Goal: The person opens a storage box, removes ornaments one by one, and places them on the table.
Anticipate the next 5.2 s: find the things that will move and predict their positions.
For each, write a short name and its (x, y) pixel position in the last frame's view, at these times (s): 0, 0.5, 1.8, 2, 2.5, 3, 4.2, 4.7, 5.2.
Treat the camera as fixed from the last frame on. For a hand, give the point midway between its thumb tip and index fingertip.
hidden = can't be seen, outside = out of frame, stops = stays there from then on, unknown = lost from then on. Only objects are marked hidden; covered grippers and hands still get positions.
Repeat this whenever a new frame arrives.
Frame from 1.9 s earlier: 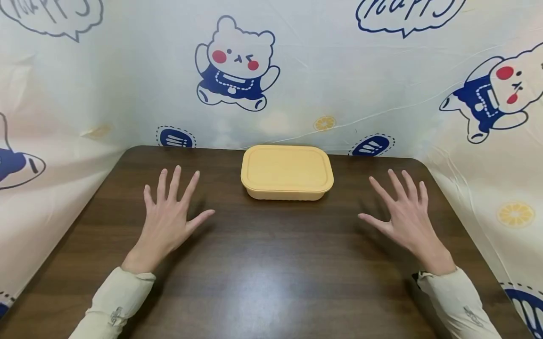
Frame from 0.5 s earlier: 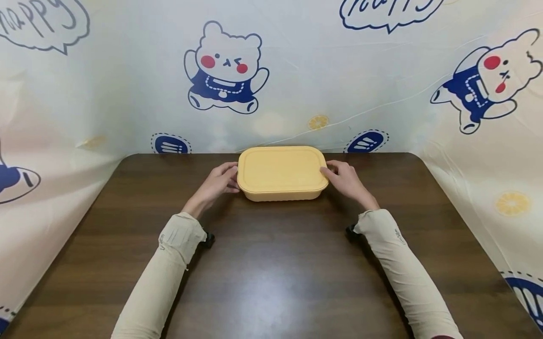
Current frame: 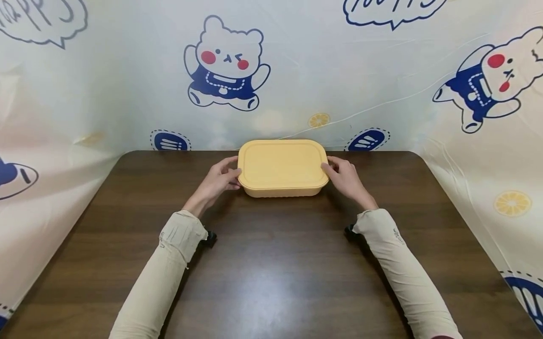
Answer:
yellow plastic lid: (283, 164) (283, 161) (285, 191) (285, 204) (284, 224) (284, 229) stops
left hand: (232, 163) (231, 161) (230, 192) (230, 205) (230, 226) (231, 229) (230, 165) (238, 172) (237, 173)
right hand: (315, 160) (317, 157) (323, 189) (324, 204) (323, 228) (321, 228) (297, 172) (294, 182) (293, 178)

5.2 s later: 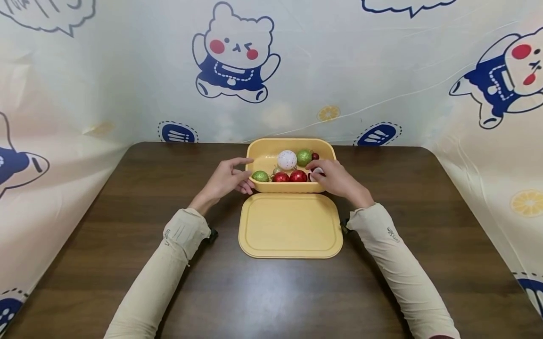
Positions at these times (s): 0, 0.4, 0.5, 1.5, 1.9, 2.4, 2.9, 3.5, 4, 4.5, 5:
red and white striped ornament: (316, 174) (321, 170) (322, 170) (344, 161) (366, 169) (367, 176) stops
right hand: (301, 173) (306, 167) (307, 167) (334, 158) (354, 165) (357, 173) (356, 173) (353, 164) (331, 158) (306, 159) (290, 166)

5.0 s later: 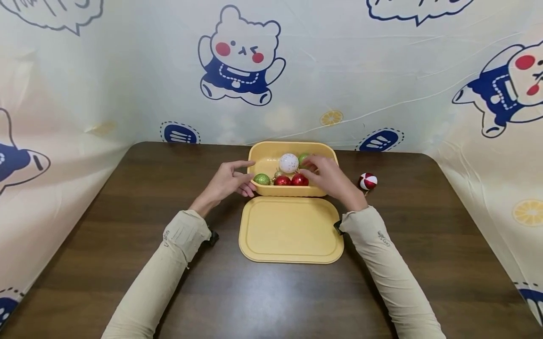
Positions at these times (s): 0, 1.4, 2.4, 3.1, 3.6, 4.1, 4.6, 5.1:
shiny red ball ornament: (300, 181) (301, 179) (304, 173) (307, 169) (333, 162) (372, 163) (387, 175) (384, 178)
right hand: (292, 170) (288, 175) (294, 169) (298, 165) (325, 159) (364, 159) (382, 170) (382, 172)

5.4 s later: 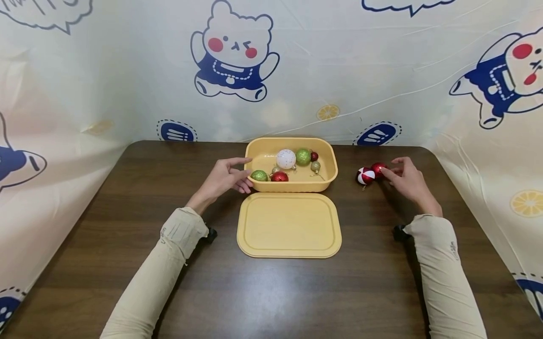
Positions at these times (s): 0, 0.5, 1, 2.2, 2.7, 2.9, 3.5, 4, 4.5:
right hand: (380, 165) (380, 157) (350, 148) (271, 159) (266, 175) (265, 176) (269, 173) stops

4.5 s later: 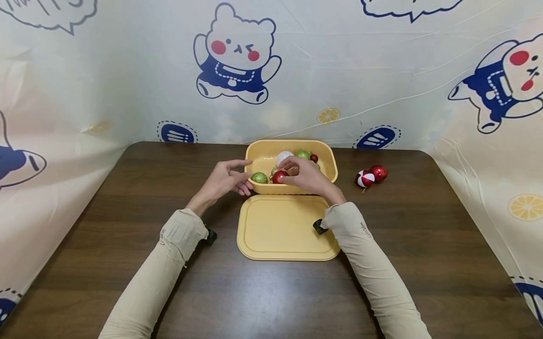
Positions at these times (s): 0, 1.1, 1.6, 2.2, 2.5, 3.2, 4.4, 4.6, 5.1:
shiny red ball ornament: (280, 177) (293, 171) (310, 171) (338, 176) (348, 179) (351, 184) (350, 180) stops
right hand: (271, 174) (282, 169) (300, 169) (329, 173) (338, 177) (339, 183) (340, 179) (335, 177) (305, 169)

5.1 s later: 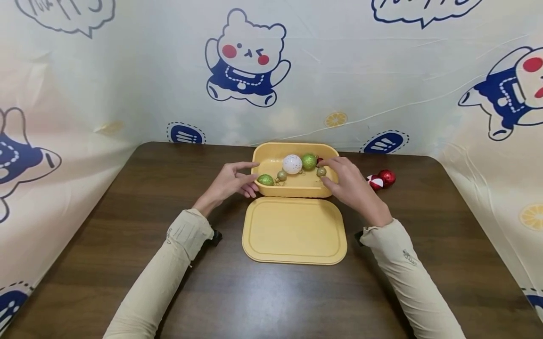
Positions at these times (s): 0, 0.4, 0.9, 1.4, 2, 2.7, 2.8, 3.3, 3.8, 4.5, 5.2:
green glitter ball ornament: (266, 180) (266, 180) (266, 180) (266, 181) (267, 178) (270, 169) (271, 168) (282, 168) (292, 174) (306, 178) (351, 183)
right hand: (312, 172) (282, 170) (262, 175) (259, 180) (260, 176) (264, 166) (265, 166) (275, 165) (285, 171) (299, 177) (344, 183)

